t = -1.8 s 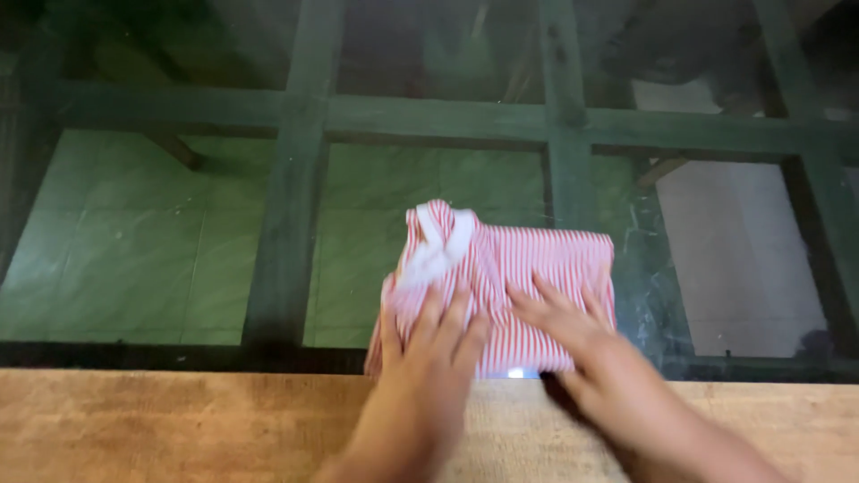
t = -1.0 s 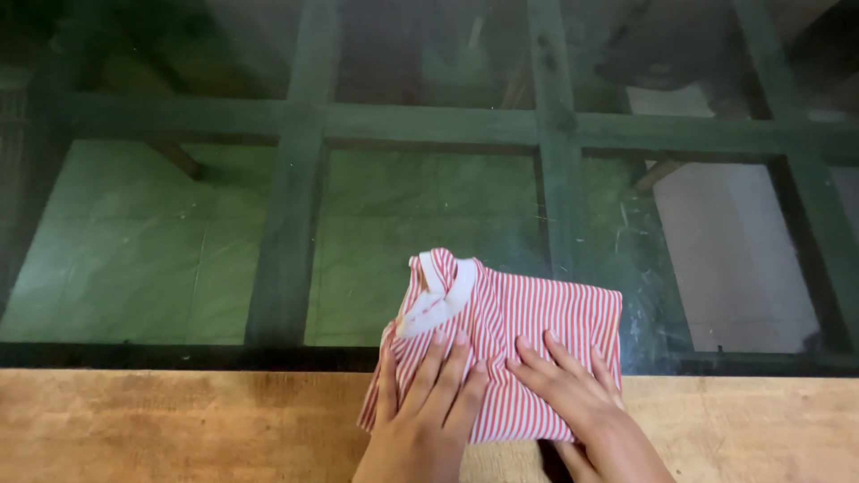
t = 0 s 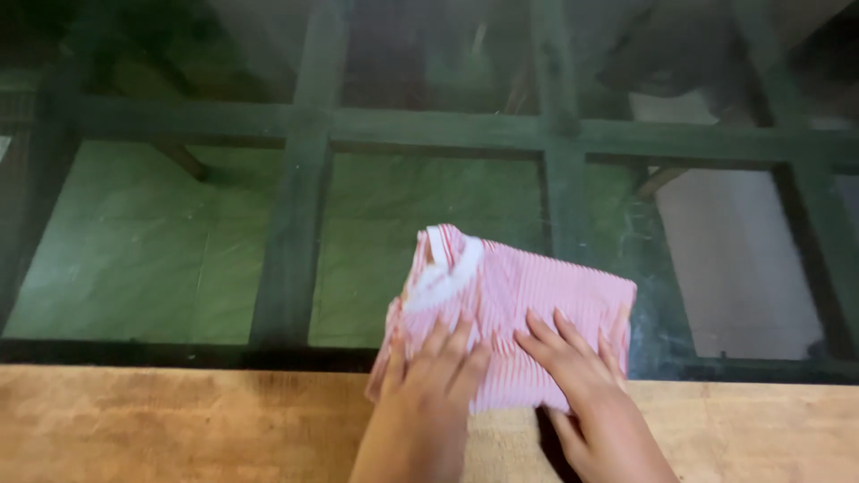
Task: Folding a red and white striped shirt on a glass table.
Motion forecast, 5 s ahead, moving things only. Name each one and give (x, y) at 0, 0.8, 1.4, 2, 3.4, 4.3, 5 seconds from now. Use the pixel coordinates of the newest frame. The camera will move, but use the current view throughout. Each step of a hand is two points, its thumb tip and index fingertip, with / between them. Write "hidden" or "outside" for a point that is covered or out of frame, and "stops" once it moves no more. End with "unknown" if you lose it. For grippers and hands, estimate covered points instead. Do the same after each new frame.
red and white striped shirt: (505, 323) (501, 192) (497, 285) (499, 236) (496, 354) (496, 295) (492, 175)
left hand: (463, 400)/(482, 347) (458, 255)/(482, 212) (448, 365)/(483, 308) (451, 306)/(482, 259) (465, 431)/(478, 371) (443, 371)/(477, 316) (460, 237)/(487, 187)
right hand: (553, 406)/(521, 332) (548, 257)/(515, 205) (550, 356)/(513, 298) (556, 311)/(516, 254) (555, 434)/(514, 365) (553, 382)/(523, 318) (545, 235)/(509, 183)

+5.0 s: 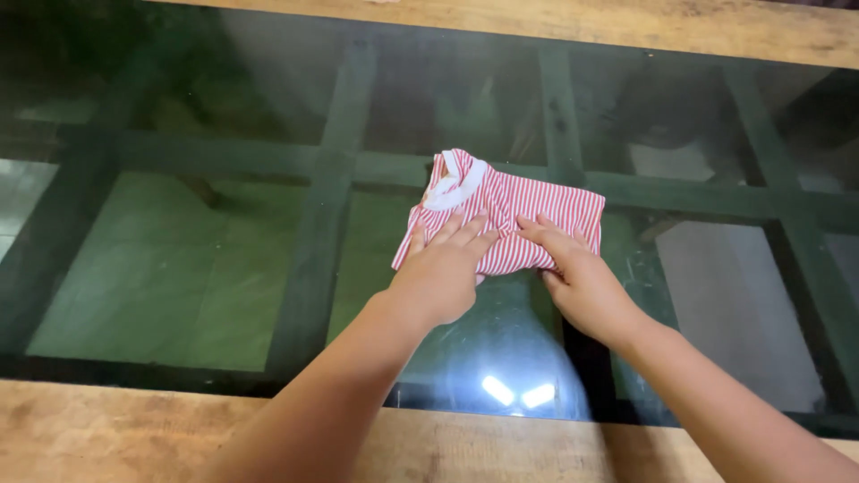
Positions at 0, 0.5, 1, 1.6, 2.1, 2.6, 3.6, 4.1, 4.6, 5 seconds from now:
red and white striped shirt: (501, 220) (498, 361) (495, 217) (494, 357) (490, 236) (493, 401) (494, 375) (496, 234) (493, 384) (491, 236)
left hand: (470, 276)/(496, 231) (467, 428)/(482, 375) (461, 275)/(481, 231) (463, 410)/(482, 368) (456, 295)/(479, 248) (470, 456)/(479, 406) (482, 423)/(479, 384) (474, 305)/(485, 254) (486, 451)/(477, 392) (477, 307)/(489, 250)
right hand: (549, 278)/(517, 228) (520, 451)/(517, 377) (507, 272)/(504, 218) (532, 442)/(517, 365) (524, 300)/(504, 242) outside/(517, 412) (537, 463)/(516, 386) (537, 294)/(507, 242) (549, 474)/(510, 393) (547, 296)/(512, 244)

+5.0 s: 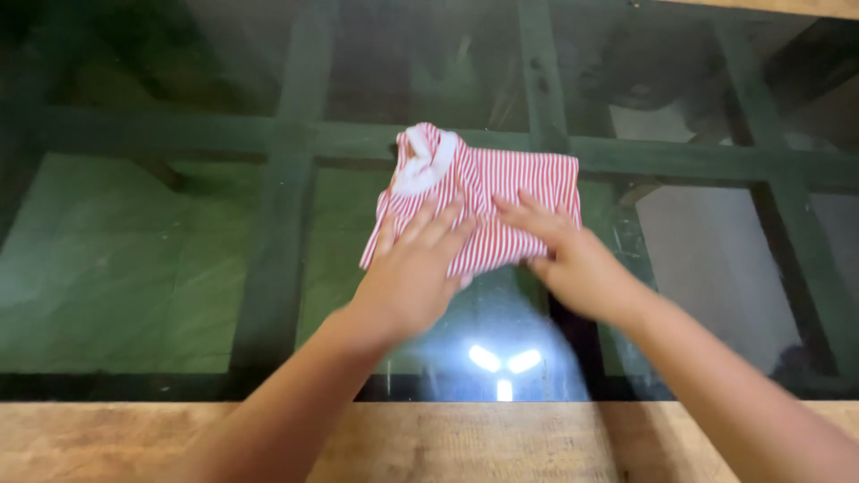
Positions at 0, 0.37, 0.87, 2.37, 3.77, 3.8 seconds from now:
red and white striped shirt: (475, 205) (477, 261) (478, 323) (473, 261) (483, 383) (484, 380)
left hand: (463, 284)/(474, 222) (436, 332)/(462, 275) (434, 401)/(467, 341) (436, 335)/(457, 276) (446, 456)/(464, 401) (446, 451)/(464, 397)
right hand: (537, 269)/(499, 214) (533, 343)/(500, 278) (540, 405)/(500, 341) (534, 330)/(499, 273) (548, 468)/(515, 397) (548, 460)/(513, 390)

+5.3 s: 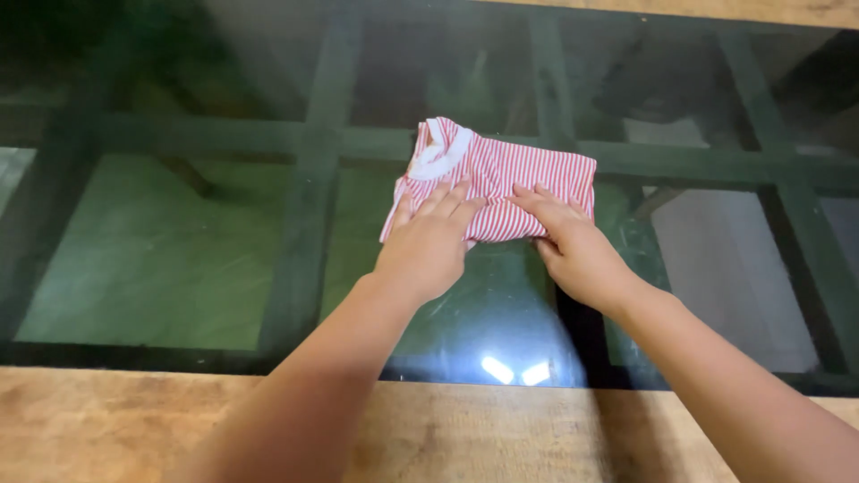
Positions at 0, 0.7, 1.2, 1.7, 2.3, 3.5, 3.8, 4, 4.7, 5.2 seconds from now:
red and white striped shirt: (491, 188) (495, 335) (492, 257) (492, 338) (486, 329) (507, 396) (467, 309) (481, 209) (459, 336) (459, 138)
left hand: (458, 243)/(477, 200) (454, 410)/(481, 347) (470, 334)/(472, 265) (474, 427)/(477, 338) (456, 404)/(468, 333) (475, 440)/(484, 409) (441, 382)/(456, 323) (459, 273)/(470, 216) (421, 389)/(433, 340) (442, 192)/(449, 148)
right hand: (543, 248)/(510, 199) (559, 416)/(519, 352) (547, 323)/(514, 269) (541, 406)/(504, 330) (545, 403)/(506, 332) (550, 463)/(524, 411) (512, 382)/(482, 313) (529, 268)/(494, 209) (506, 409)/(478, 348) (505, 189)/(478, 144)

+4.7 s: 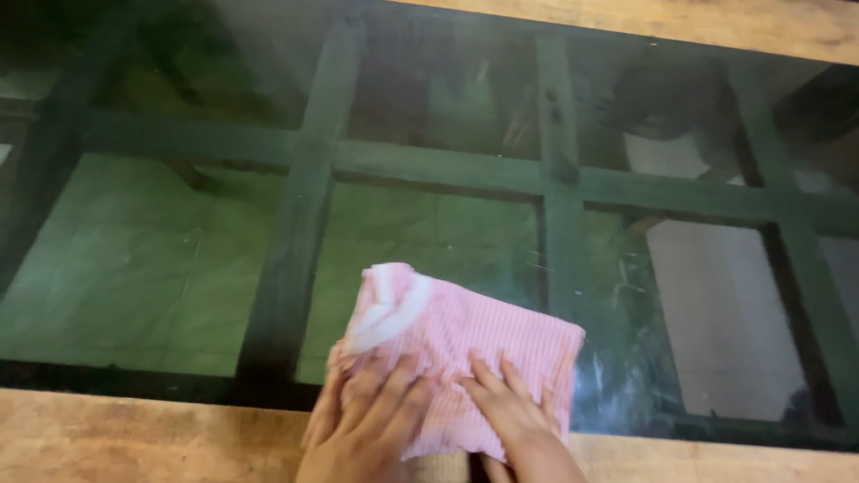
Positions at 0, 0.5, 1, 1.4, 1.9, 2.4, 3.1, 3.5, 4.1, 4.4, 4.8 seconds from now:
red and white striped shirt: (451, 366) (462, 160) (546, 285) (541, 226) (576, 70) (548, 188) (584, 62) (534, 157) (595, 351) (571, 248) (448, 320)
left hand: (408, 426)/(424, 375) (441, 214)/(451, 169) (504, 348)/(530, 305) (498, 337)/(495, 247) (489, 279)/(488, 256) (505, 308)/(493, 250) (488, 260)/(489, 220) (497, 268)/(498, 200) (557, 403)/(582, 346) (524, 307)/(543, 247) (391, 383)/(397, 332)
right hand: (495, 443)/(470, 376) (507, 215)/(481, 167) (565, 376)/(566, 303) (545, 280)/(542, 231) (583, 89)/(600, 56) (544, 253)/(560, 200) (587, 84)/(601, 84) (536, 218)/(545, 167) (633, 424)/(614, 354) (600, 311)/(576, 253) (485, 396)/(454, 321)

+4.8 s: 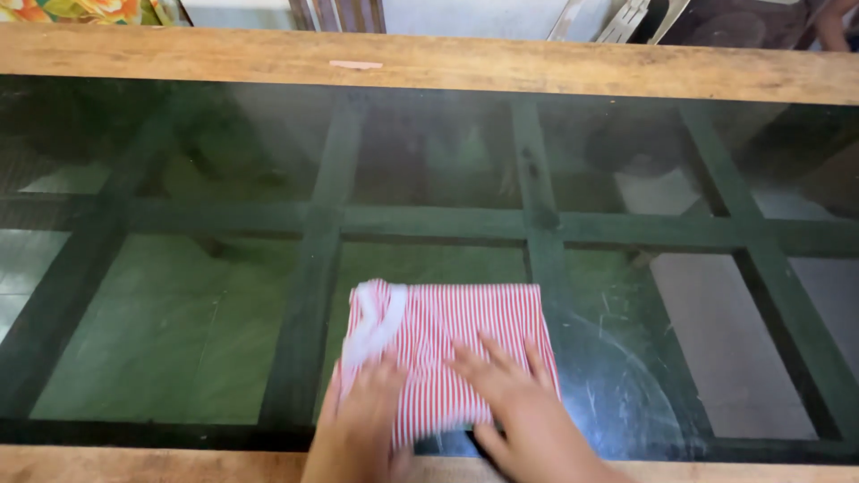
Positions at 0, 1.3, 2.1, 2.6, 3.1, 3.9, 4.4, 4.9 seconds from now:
red and white striped shirt: (444, 357) (461, 365) (515, 274) (459, 401) (558, 324) (463, 410) (585, 346) (449, 367)
left hand: (396, 421)/(398, 371) (423, 453)/(415, 391) (475, 339)/(487, 283) (418, 448)/(421, 417) (518, 375)/(530, 331) (427, 444)/(429, 425) (536, 402)/(547, 361) (414, 429)/(420, 384)
right hand: (482, 426)/(448, 357) (510, 431)/(479, 370) (550, 333)/(529, 289) (522, 469)/(484, 400) (609, 395)/(580, 332) outside/(486, 414) (622, 412)/(598, 358) (493, 427)/(467, 366)

